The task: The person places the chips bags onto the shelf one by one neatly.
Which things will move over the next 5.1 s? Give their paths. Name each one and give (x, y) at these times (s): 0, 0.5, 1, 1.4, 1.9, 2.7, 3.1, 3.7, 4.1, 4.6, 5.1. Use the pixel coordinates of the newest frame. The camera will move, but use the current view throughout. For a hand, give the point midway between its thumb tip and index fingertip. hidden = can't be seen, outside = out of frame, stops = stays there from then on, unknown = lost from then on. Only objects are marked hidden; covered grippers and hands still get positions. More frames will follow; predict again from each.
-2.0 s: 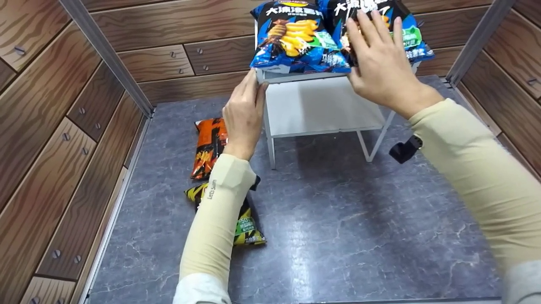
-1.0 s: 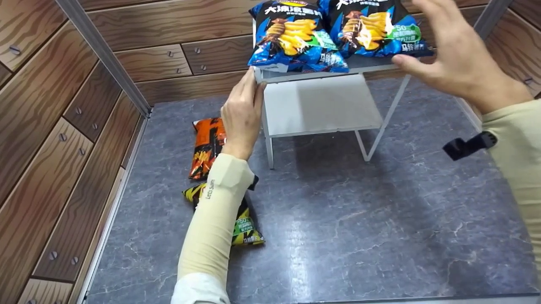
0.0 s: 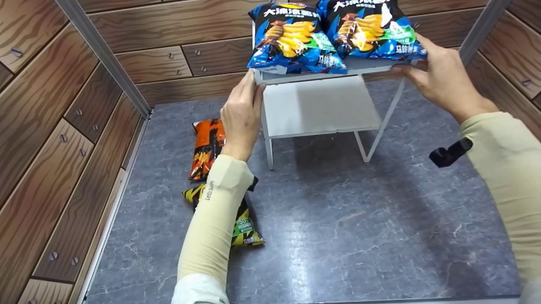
yellow and black chips bag: (228, 215) (228, 215) (228, 215) (228, 215) (228, 215) (228, 215) (228, 215) (225, 215) (230, 213) (244, 210) (260, 202)
left hand: (268, 83) (262, 91) (247, 126) (236, 150) (247, 187) (251, 210) (254, 227) (248, 226) (247, 223) (253, 217) (266, 209)

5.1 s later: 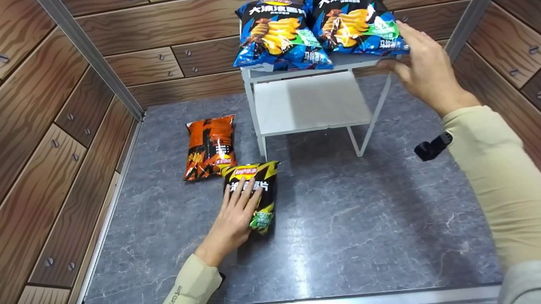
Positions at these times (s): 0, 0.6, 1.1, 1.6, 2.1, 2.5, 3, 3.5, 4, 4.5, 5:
yellow and black chips bag: (249, 198) (266, 185) (284, 178) (301, 162) (312, 129) (322, 106) (331, 102) (338, 98) (342, 95) stops
left hand: (260, 206) (275, 193) (292, 190) (310, 175) (323, 141) (335, 117) (347, 118) (358, 116) (348, 114) (354, 119) (359, 110)

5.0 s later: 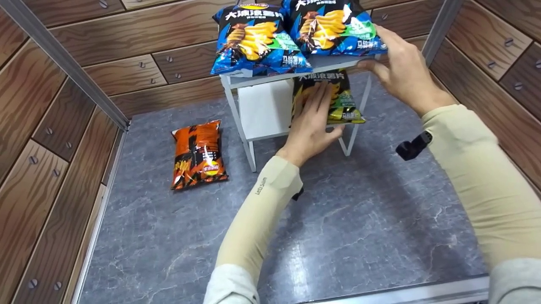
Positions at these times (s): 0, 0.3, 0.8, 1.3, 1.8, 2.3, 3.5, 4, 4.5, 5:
left hand: (343, 110) (339, 112) (313, 121) (268, 136) (221, 142) (211, 157) (223, 162) (215, 162) (211, 162) (206, 161)

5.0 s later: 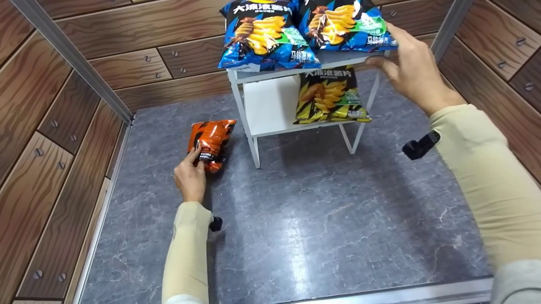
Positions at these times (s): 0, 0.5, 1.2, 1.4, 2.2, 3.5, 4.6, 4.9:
orange and black chips bag: (209, 146) (207, 135) (207, 152) (209, 154) (209, 154) (210, 154) (218, 162) (217, 162)
left hand: (210, 157) (206, 152) (212, 171) (216, 177) (216, 163) (225, 165) (243, 176) (243, 178)

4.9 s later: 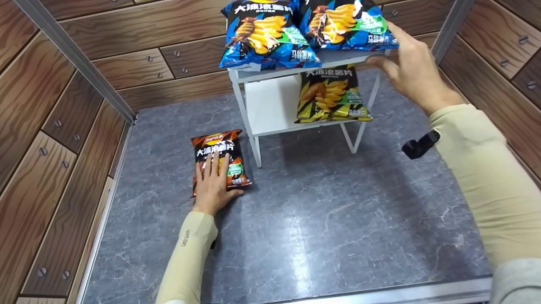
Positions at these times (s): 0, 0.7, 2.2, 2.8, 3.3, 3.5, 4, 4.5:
orange and black chips bag: (219, 161) (218, 159) (206, 173) (236, 174) (264, 167) (273, 160) (278, 129) (277, 114)
left hand: (244, 177) (230, 168) (208, 179) (238, 178) (253, 171) (257, 165) (263, 142) (272, 122)

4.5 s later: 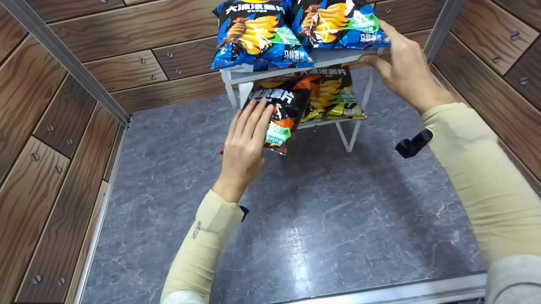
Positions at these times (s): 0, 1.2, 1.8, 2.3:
orange and black chips bag: (270, 115) (269, 102) stops
left hand: (266, 123) (277, 99) (290, 111) (293, 113)

